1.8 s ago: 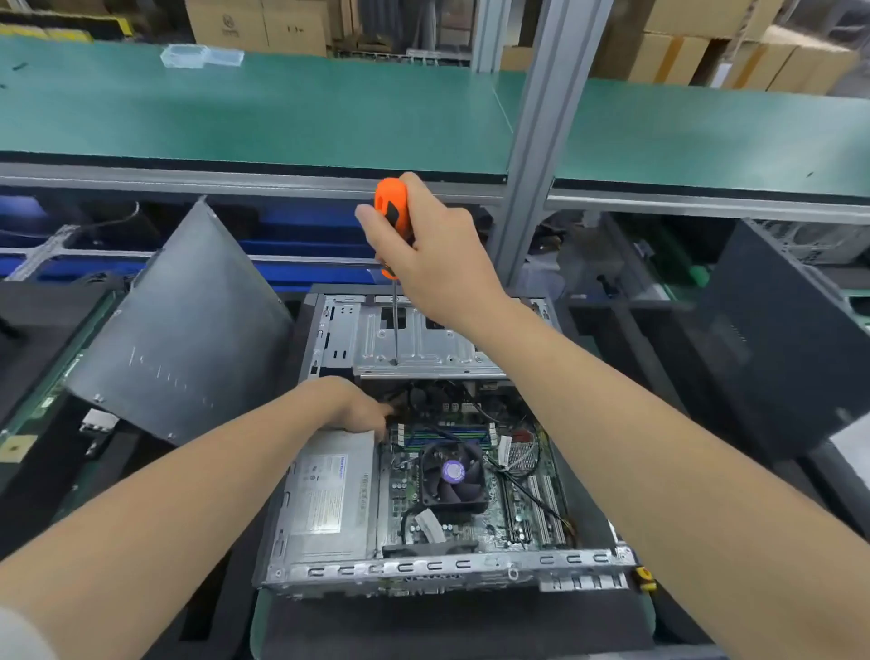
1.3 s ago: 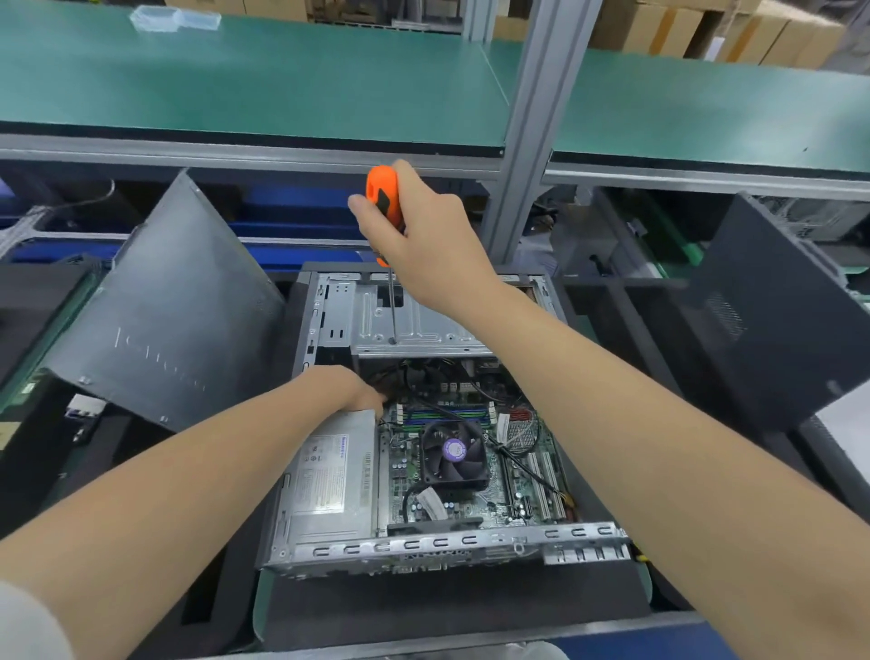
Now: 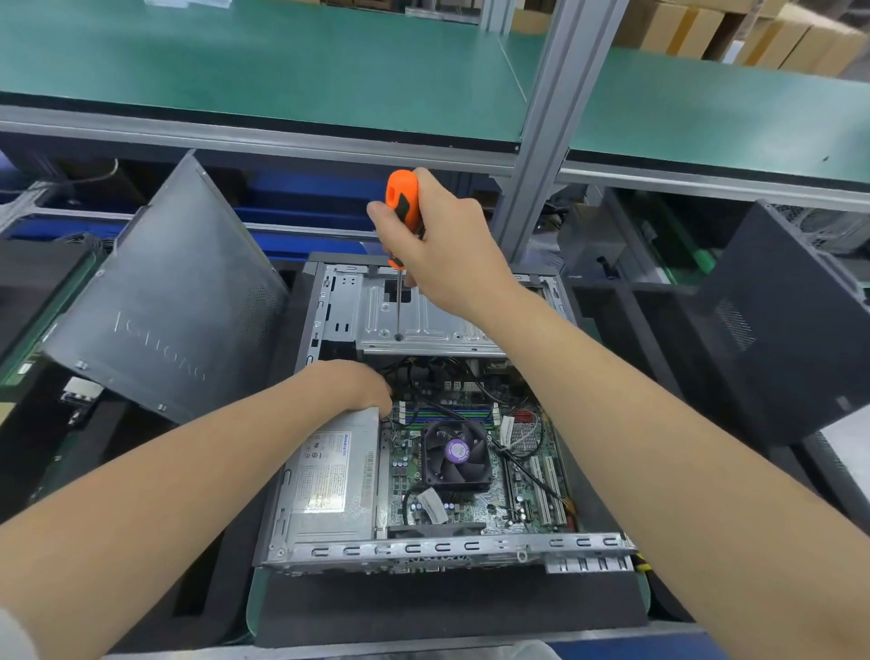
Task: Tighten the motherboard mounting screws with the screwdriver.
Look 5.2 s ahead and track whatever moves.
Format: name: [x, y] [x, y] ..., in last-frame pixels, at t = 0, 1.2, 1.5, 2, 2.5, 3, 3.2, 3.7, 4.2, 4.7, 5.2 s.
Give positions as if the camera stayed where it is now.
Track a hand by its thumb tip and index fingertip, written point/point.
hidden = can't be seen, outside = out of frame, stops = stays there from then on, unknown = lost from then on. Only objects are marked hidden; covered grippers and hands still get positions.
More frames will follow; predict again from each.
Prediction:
left hand: [371, 407]/[375, 401] [399, 281]/[416, 288] [410, 278]/[423, 282] [406, 268]/[424, 257] [415, 261]/[422, 244] [404, 260]/[425, 259] [406, 265]/[418, 260] [413, 261]/[423, 250] [407, 269]/[417, 260] [423, 269]/[417, 252] [401, 267]/[414, 257]
right hand: [375, 203]/[404, 218] [369, 213]/[403, 198] [382, 241]/[391, 222] [394, 239]/[383, 238] [369, 229]/[394, 217] [399, 231]/[384, 239] [323, 210]/[388, 210] [385, 231]/[390, 230] [389, 235]/[377, 242] [381, 232]/[391, 227] [405, 218]/[388, 241]

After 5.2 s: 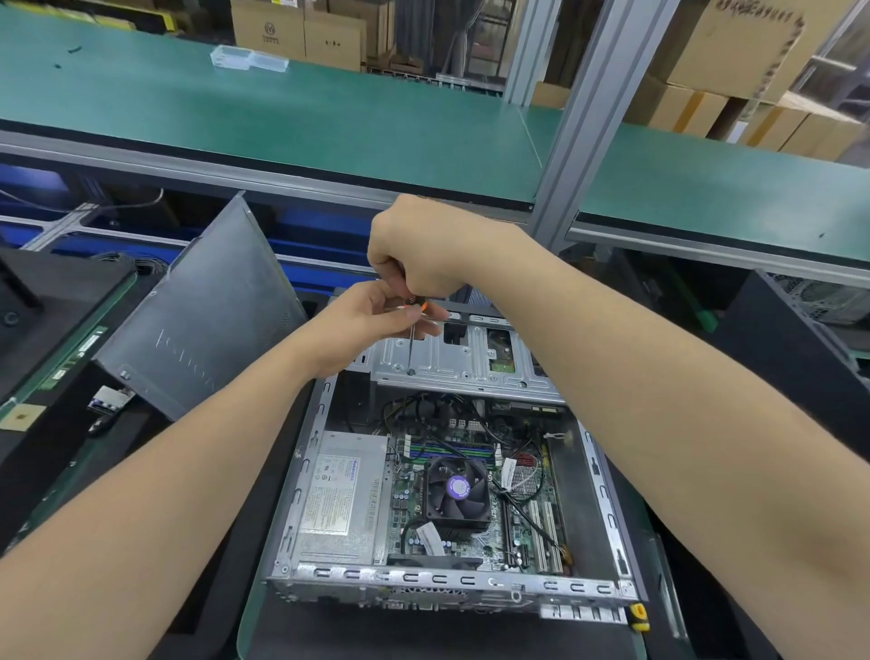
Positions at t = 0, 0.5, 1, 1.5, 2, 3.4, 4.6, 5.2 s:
left hand: [419, 308]/[432, 300] [444, 320]/[428, 298] [424, 306]/[434, 298] [418, 309]/[431, 303] [440, 308]/[432, 286] [437, 316]/[436, 301] [401, 339]/[399, 324] [383, 433]/[385, 426]
right hand: [428, 266]/[411, 286] [367, 251]/[429, 258] [427, 281]/[412, 284] [414, 280]/[397, 281] [399, 262]/[429, 262] [416, 289]/[416, 282] [414, 293]/[415, 271] [401, 294]/[419, 314]

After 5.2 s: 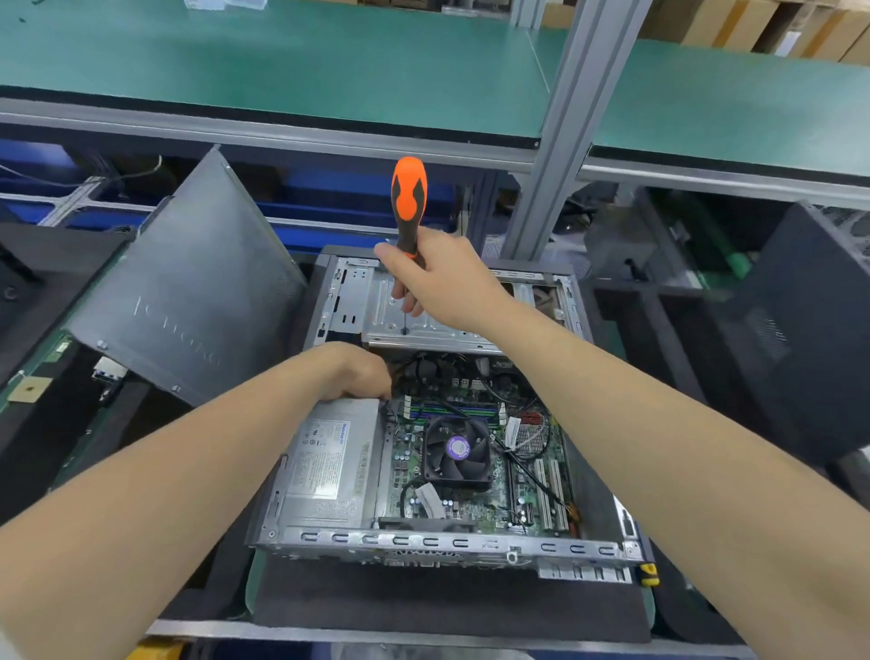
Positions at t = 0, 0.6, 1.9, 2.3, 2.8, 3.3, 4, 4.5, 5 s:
orange and black screwdriver: [408, 259] [409, 258] [441, 198] [461, 169] [481, 197] [459, 255] [435, 291] [427, 292] [430, 287]
left hand: [381, 394]/[385, 387] [375, 383]/[378, 373] [404, 373]/[396, 397] [394, 296]/[392, 299] [439, 305]/[451, 322] [441, 329]/[447, 339] [419, 335]/[420, 345] stops
right hand: [383, 245]/[406, 267] [388, 245]/[404, 266] [417, 182]/[426, 224] [434, 148]/[444, 195] [454, 177]/[464, 224] [435, 242]/[447, 284] [416, 282]/[427, 318] [408, 281]/[423, 315] [410, 278]/[424, 314]

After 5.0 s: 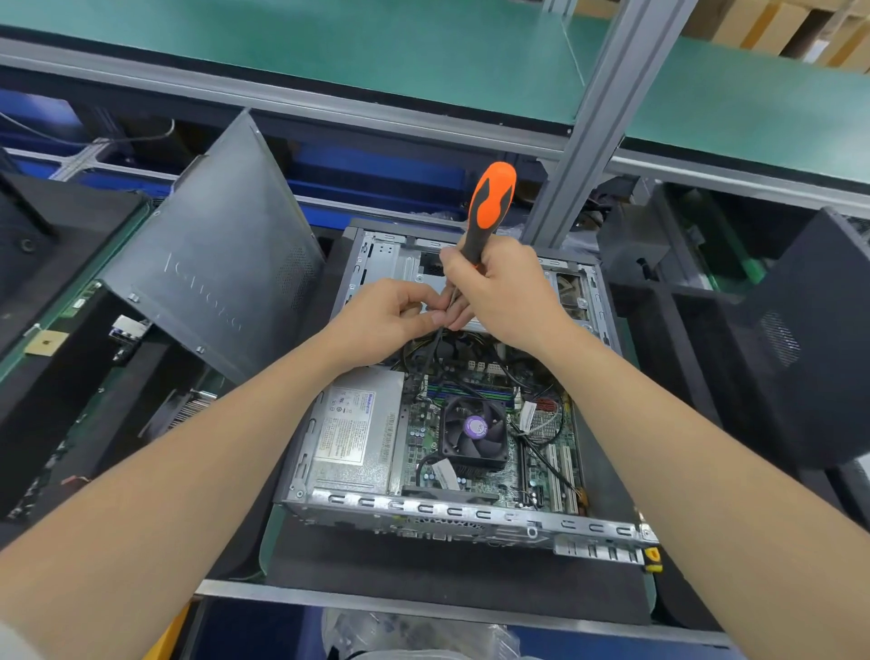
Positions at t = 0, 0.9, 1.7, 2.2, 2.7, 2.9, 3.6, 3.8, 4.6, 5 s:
orange and black screwdriver: [465, 264] [454, 273] [443, 272] [447, 269] [441, 258] [441, 260] [444, 264] [440, 261] [446, 269] [447, 266]
left hand: [446, 312]/[446, 318] [443, 320]/[445, 329] [442, 325]/[442, 328] [453, 263]/[454, 272] [483, 265]/[450, 261] [471, 267]/[457, 265] [469, 282]/[451, 277] [479, 274]/[439, 266] [456, 287]/[433, 289] [486, 283]/[432, 277]
right hand: [449, 253]/[459, 290] [433, 275]/[445, 300] [419, 235]/[441, 223] [465, 243]/[444, 254] [394, 200]/[456, 203] [425, 235]/[439, 229] [412, 244]/[419, 241] [386, 193]/[456, 193] [465, 253]/[443, 273] [390, 193]/[471, 199]

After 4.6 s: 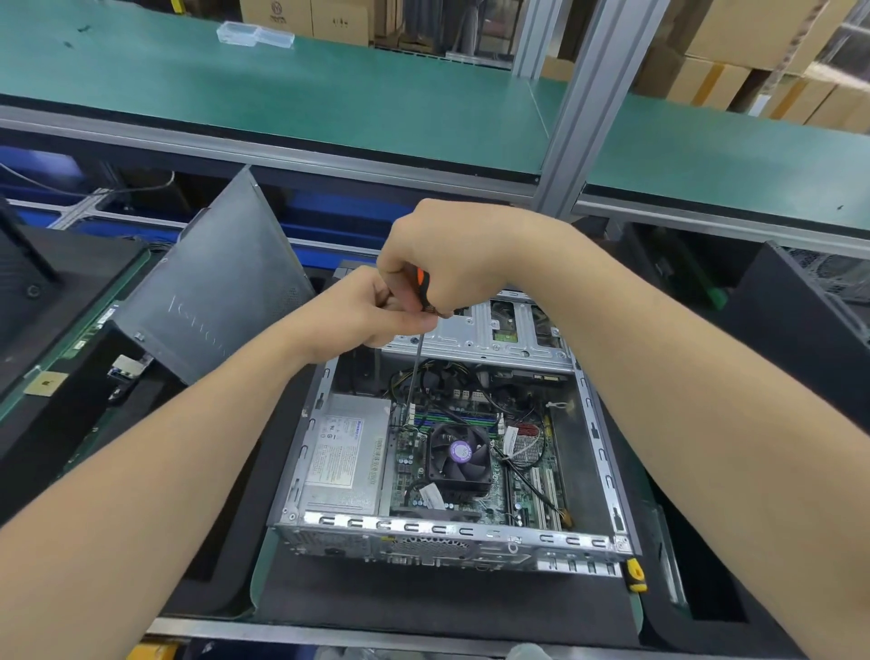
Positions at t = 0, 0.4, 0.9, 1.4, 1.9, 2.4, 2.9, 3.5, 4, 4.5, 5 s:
left hand: [434, 319]/[415, 322] [460, 315]/[414, 311] [441, 306]/[427, 314] [445, 309]/[419, 302] [452, 300]/[433, 308] [426, 311]/[377, 318] [454, 304]/[438, 292] [434, 310]/[437, 308] [458, 303]/[437, 291] [434, 304]/[431, 307] [438, 316]/[421, 307]
right hand: [439, 289]/[420, 307] [373, 240]/[443, 244] [442, 269]/[419, 284] [376, 270]/[388, 272] [403, 271]/[406, 267] [436, 281]/[394, 287] [376, 256]/[420, 256] [430, 284]/[397, 291] [384, 252]/[422, 251] [431, 275]/[411, 283] [377, 268]/[401, 261]

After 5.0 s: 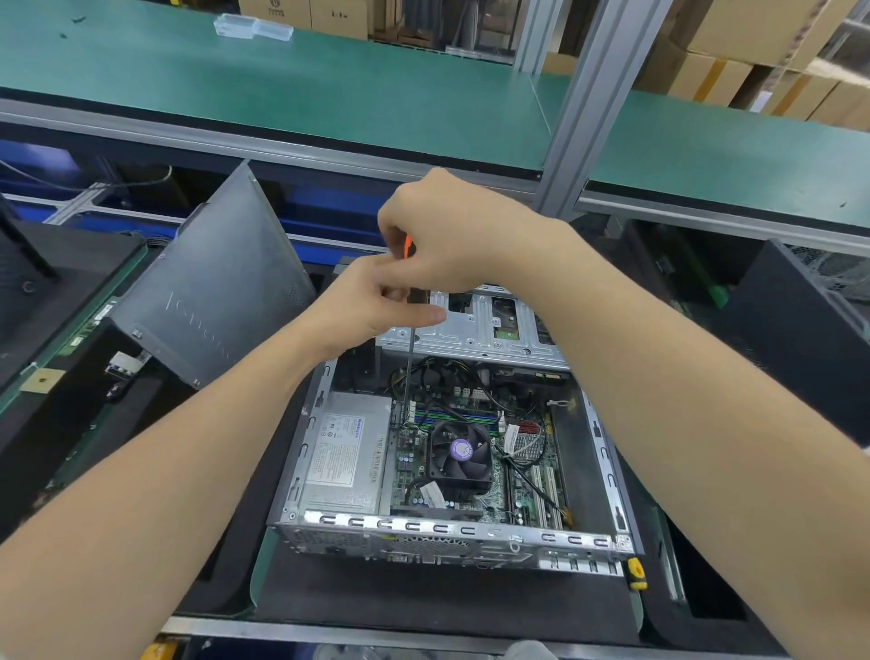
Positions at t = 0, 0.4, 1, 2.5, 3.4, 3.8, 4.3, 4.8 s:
orange and black screwdriver: [413, 291] [411, 295] [439, 259] [473, 274] [513, 222] [535, 211] [462, 272] [436, 300]
left hand: [440, 314]/[423, 305] [406, 342]/[420, 320] [388, 350]/[412, 351] [408, 379]/[416, 387] [415, 394]/[423, 385] [421, 384]/[395, 391] [408, 332]/[407, 345] [435, 374]/[412, 390]
right hand: [378, 265]/[403, 258] [396, 282]/[409, 283] [425, 264]/[436, 295] [464, 274]/[465, 305] [500, 226]/[493, 257] [519, 214]/[507, 245] [439, 266]/[445, 295] [417, 291]/[421, 324]

